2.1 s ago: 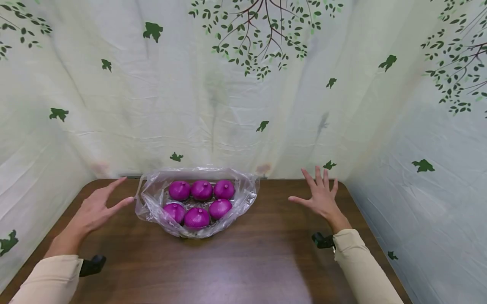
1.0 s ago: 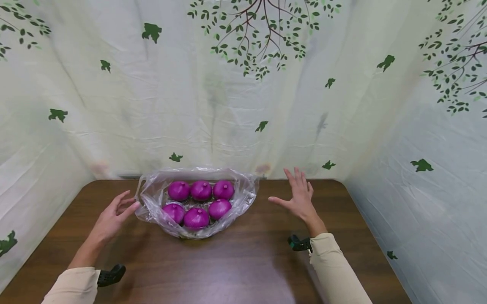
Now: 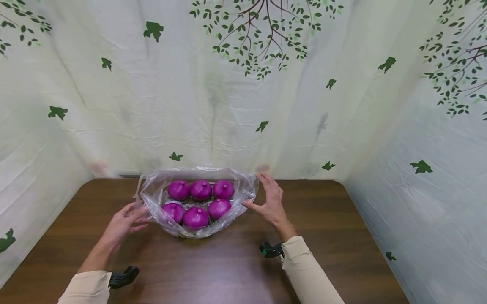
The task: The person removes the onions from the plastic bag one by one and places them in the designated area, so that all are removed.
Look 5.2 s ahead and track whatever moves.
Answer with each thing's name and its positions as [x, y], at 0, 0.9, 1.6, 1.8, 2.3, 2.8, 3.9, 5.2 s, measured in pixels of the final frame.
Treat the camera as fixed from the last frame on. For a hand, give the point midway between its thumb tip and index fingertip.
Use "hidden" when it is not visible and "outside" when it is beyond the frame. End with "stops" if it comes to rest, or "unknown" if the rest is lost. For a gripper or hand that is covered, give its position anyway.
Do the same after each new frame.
right hand: [243, 188] [222, 195] [213, 197] [211, 197] [212, 198] [212, 200] [211, 205] [211, 205]

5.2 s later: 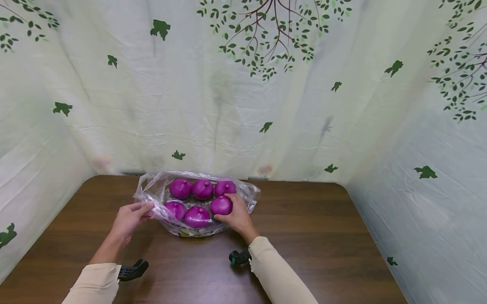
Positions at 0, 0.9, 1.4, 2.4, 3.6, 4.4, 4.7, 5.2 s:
purple onion: [221, 206] [238, 193] [255, 189] [274, 193] [273, 202] [275, 204] [275, 206] [274, 208]
right hand: [213, 204] [229, 193] [247, 188] [266, 193] [265, 201] [267, 203] [266, 204] [265, 207]

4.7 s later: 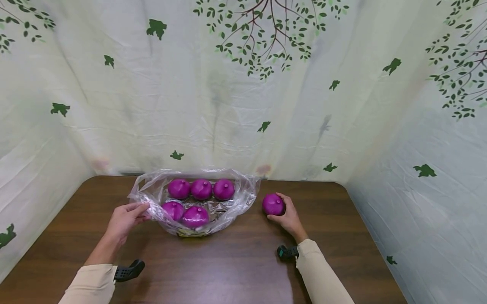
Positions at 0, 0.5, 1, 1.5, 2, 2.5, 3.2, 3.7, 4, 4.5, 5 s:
right hand: [265, 204] [264, 207] [264, 205] [269, 196] [261, 190] [243, 191] [220, 193] [207, 197] [200, 200] [192, 206] [190, 208]

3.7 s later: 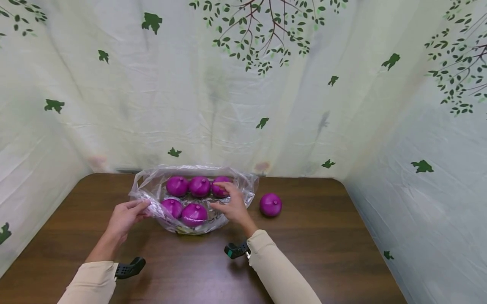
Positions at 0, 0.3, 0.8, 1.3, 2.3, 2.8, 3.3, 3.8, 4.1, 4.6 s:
purple onion: [193, 215] [193, 215] [193, 215] [193, 215] [192, 215] [194, 212] [197, 207] [205, 202] [211, 201] [218, 198]
right hand: [205, 194] [198, 198] [190, 204] [188, 206] [184, 215] [185, 211] [188, 206] [196, 202] [201, 201] [209, 197]

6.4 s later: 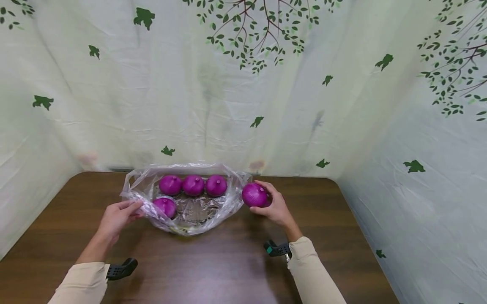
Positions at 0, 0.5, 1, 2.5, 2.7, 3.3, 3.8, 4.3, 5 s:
purple onion: [254, 195] [267, 191] [274, 192] [289, 196] [288, 198] [288, 201] stops
right hand: [246, 195] [258, 190] [267, 191] [280, 195] [280, 196] [279, 199] stops

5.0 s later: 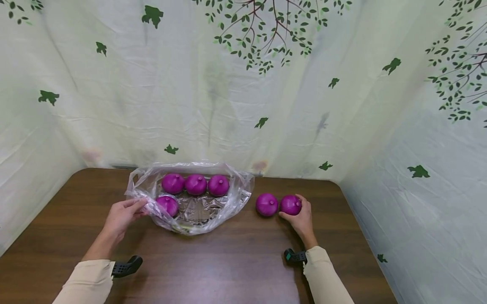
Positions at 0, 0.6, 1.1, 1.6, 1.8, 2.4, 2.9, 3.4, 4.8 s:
right hand: [281, 203] [281, 203] [284, 203] [286, 198] [283, 196] [267, 192] [249, 196] [230, 195] [192, 194]

